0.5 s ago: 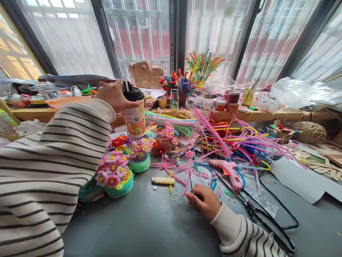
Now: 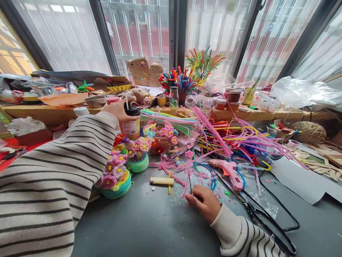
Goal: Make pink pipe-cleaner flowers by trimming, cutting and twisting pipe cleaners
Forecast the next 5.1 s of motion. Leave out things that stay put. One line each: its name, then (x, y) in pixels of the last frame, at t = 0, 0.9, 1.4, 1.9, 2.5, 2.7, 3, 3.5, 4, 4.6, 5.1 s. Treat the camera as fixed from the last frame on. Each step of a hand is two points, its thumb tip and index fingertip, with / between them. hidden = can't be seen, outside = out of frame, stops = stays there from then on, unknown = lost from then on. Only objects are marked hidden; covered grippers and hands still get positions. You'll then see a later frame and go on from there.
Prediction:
small silver scissors: (191, 190) (192, 190) (190, 195) (191, 197) (191, 197) (189, 201) (187, 200) (190, 198) (189, 201) (191, 198) (192, 197)
pink pipe-cleaner flower with stem: (189, 173) (189, 173) (186, 177) (184, 178) (184, 178) (184, 181) (182, 182) (183, 178) (183, 183) (184, 178) (185, 179)
left hand: (146, 118)/(125, 104) (139, 125)/(123, 113) (184, 160)/(188, 171) (184, 165)/(186, 165) (181, 163)/(182, 164) (182, 165)/(182, 166) (182, 165)/(182, 165) (178, 161)/(178, 162) (182, 165)/(182, 166) stops
right hand: (186, 195)/(193, 207) (187, 195)/(192, 207) (184, 203)/(197, 209) (184, 204)/(197, 211) (191, 207)/(192, 217) (188, 213)/(192, 219) (185, 210)/(191, 220) (185, 203)/(200, 213) (188, 211)/(192, 215) (186, 204)/(200, 212) (188, 205)/(197, 211)

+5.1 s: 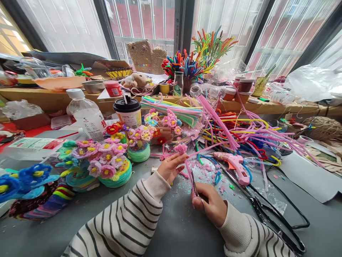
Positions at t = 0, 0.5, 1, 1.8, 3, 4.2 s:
small silver scissors: (196, 190) (194, 194) (194, 190) (194, 196) (199, 183) (200, 182)
pink pipe-cleaner flower with stem: (189, 171) (188, 174) (188, 170) (189, 177) (195, 161) (199, 167)
left hand: (185, 156)/(185, 156) (184, 156)/(185, 156) (184, 154)/(183, 154) (186, 157)/(186, 158) (197, 170)/(193, 170) (200, 176)/(195, 175)
right hand: (192, 198)/(200, 204) (190, 203)/(199, 206) (188, 195)/(205, 203) (193, 205)/(196, 209) (193, 187)/(204, 200) (199, 188)/(197, 197)

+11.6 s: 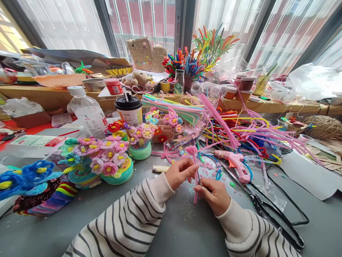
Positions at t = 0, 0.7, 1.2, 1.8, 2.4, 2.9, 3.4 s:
pink pipe-cleaner flower with stem: (197, 173) (199, 175) (199, 175) (200, 174) (198, 174) (199, 176) (190, 164)
left hand: (200, 167)/(194, 174) (201, 171)/(197, 176) (200, 169)/(195, 174) (201, 170)/(196, 175) (199, 168)/(195, 174) (200, 170)/(195, 176) (191, 161)/(186, 169)
right hand: (195, 184)/(204, 196) (201, 189)/(200, 198) (197, 189)/(205, 198) (199, 189)/(204, 200) (197, 187)/(207, 197) (197, 186)/(208, 197) (197, 182)/(206, 192)

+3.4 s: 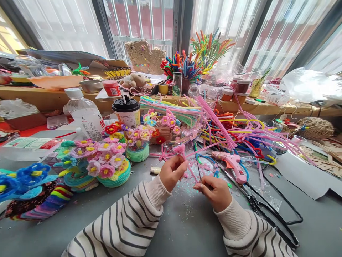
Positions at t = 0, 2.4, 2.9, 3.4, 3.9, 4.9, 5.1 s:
small silver scissors: (200, 177) (192, 180) (192, 180) (192, 180) (189, 184) (195, 167) (190, 169)
pink pipe-cleaner flower with stem: (188, 166) (176, 159) (176, 159) (176, 159) (178, 157) (178, 161) (179, 160)
left hand: (188, 163)/(184, 170) (178, 156)/(179, 162) (178, 155)/(177, 161) (180, 155)/(176, 158) (183, 157)/(173, 154) (185, 157)/(176, 158) (185, 157)/(175, 158)

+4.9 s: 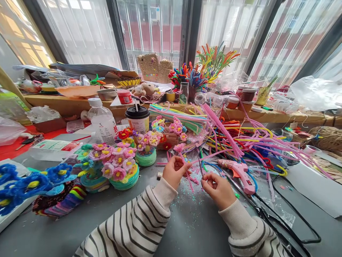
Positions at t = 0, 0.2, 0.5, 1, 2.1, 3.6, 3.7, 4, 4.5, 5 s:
small silver scissors: (202, 173) (198, 175) (204, 176) (203, 179) (192, 196) (193, 194) (192, 193) (193, 194) (193, 190) (193, 190)
pink pipe-cleaner flower with stem: (185, 166) (186, 166) (185, 163) (188, 161) (180, 156) (179, 156) (179, 156) (180, 156) (177, 155) (176, 155)
left hand: (192, 163)/(183, 163) (192, 163)/(183, 163) (191, 162)/(182, 162) (196, 166)/(192, 164) (185, 158)/(184, 158) (184, 157)/(183, 157) (184, 157)/(183, 157) (186, 158)/(185, 158) (184, 157)/(182, 158) (182, 155)/(181, 156)
right hand: (201, 181)/(203, 183) (198, 181)/(199, 183) (197, 180)/(201, 191) (195, 183)/(191, 190) (187, 201)/(191, 216) (186, 199)/(198, 210) (186, 199)/(198, 210) (186, 197)/(198, 210) stops

